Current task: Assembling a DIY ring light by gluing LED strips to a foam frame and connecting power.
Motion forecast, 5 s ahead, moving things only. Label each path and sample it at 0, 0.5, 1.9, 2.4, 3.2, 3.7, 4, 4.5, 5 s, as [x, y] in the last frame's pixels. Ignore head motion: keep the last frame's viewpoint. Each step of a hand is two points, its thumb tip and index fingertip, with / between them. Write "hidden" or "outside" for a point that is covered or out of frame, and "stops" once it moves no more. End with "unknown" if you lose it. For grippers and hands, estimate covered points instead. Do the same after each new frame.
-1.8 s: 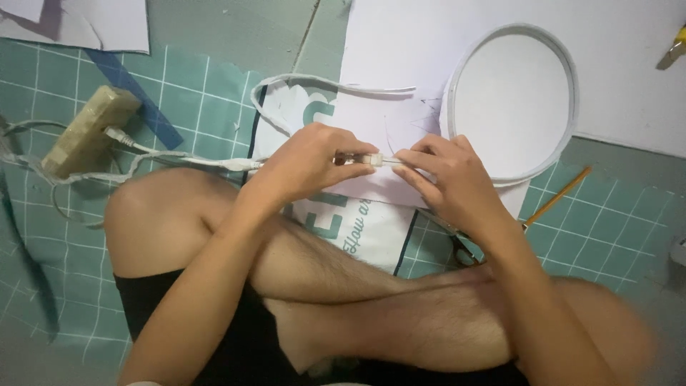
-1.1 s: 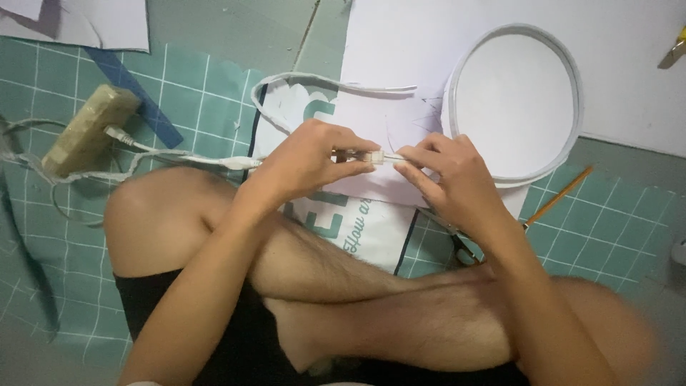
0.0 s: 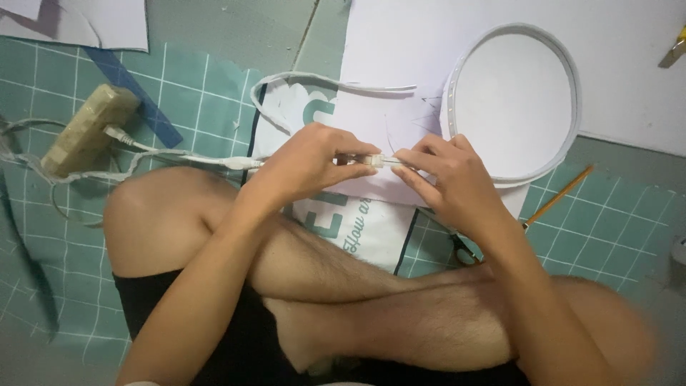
LED ring on round foam frame: [512, 104] [509, 105] [510, 77] [527, 82] stops
white power cord with connector: [359, 160] [361, 161] [367, 141] [389, 208] stops
left hand: [372, 172]/[376, 149] [371, 172]/[376, 151] [376, 149]/[369, 137] [361, 229]/[367, 202] [409, 281]/[413, 270] [415, 284]/[420, 277] [415, 281]/[418, 278] [419, 267]/[412, 277] [415, 273]/[411, 265]
right hand: [400, 169]/[394, 159] [400, 170]/[393, 157] [593, 22]/outside [625, 322]/[636, 294] [384, 293]/[380, 286] [388, 294]/[382, 281] [387, 292]/[382, 282] [385, 291]/[387, 283] [604, 133]/[596, 137]

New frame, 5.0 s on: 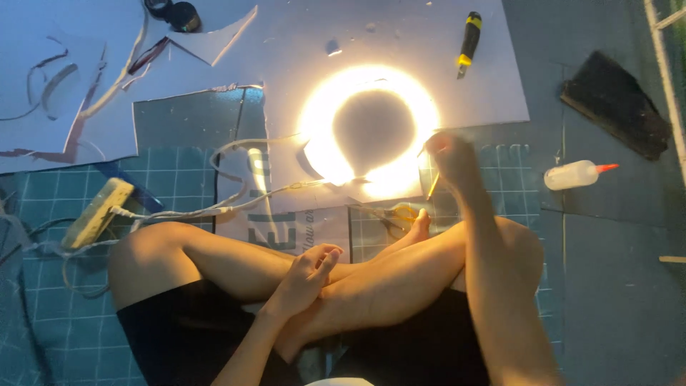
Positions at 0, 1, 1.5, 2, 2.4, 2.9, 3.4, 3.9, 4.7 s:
LED ring on round foam frame: [370, 129] [372, 123] [363, 121] [360, 120] [359, 118] [349, 133] stops
yellow pencil: [433, 187] [433, 187] [433, 187] [433, 187] [433, 187] [453, 173] [411, 134] [362, 143] [385, 138]
left hand: [338, 246]/[342, 254] [320, 217]/[316, 207] [304, 161]/[297, 157] [317, 163]/[309, 151] [313, 161]/[307, 151] [317, 157]/[297, 157] stops
right hand: [426, 144]/[428, 149] [415, 138]/[443, 111] [409, 133]/[426, 115] [408, 133]/[423, 112] [411, 133]/[427, 113] [448, 167]/[471, 168] [411, 133]/[411, 132] [364, 142]/[364, 140] [388, 136]/[382, 136]

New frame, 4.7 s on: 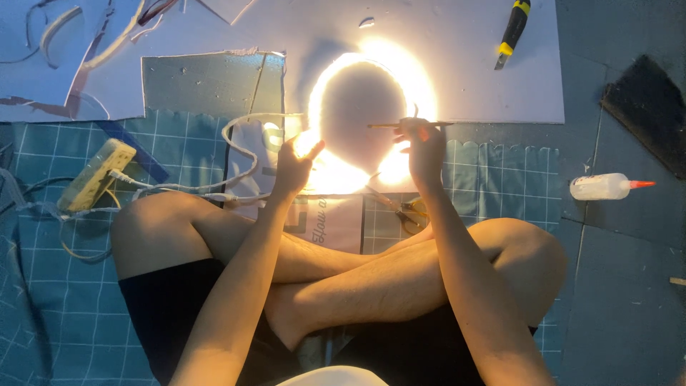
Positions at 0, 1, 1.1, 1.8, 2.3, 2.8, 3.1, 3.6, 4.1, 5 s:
white power cord with connector: [260, 197] [260, 197] [260, 197] [260, 197] [260, 197] [272, 195] [270, 191] [275, 183] [272, 190] [286, 187]
yellow pencil: [408, 125] [491, 101] [484, 107] [459, 122] [457, 130] [462, 141] [456, 139] stops
left hand: [328, 138]/[306, 135] [327, 139]/[304, 136] [325, 139]/[301, 138] [325, 148]/[300, 140] [321, 152]/[300, 140] [291, 195]/[284, 183] [285, 187]/[282, 176] [294, 182]/[291, 167] [285, 183]/[285, 175] [293, 190]/[290, 176]
right hand: [407, 123]/[401, 123] [486, 104]/[484, 93] [479, 119]/[479, 103] [445, 119]/[443, 133] [450, 121]/[448, 137] [442, 146]/[450, 153] [346, 209]/[345, 210] [308, 232]/[309, 238] [301, 233]/[305, 241] [307, 235]/[310, 239]

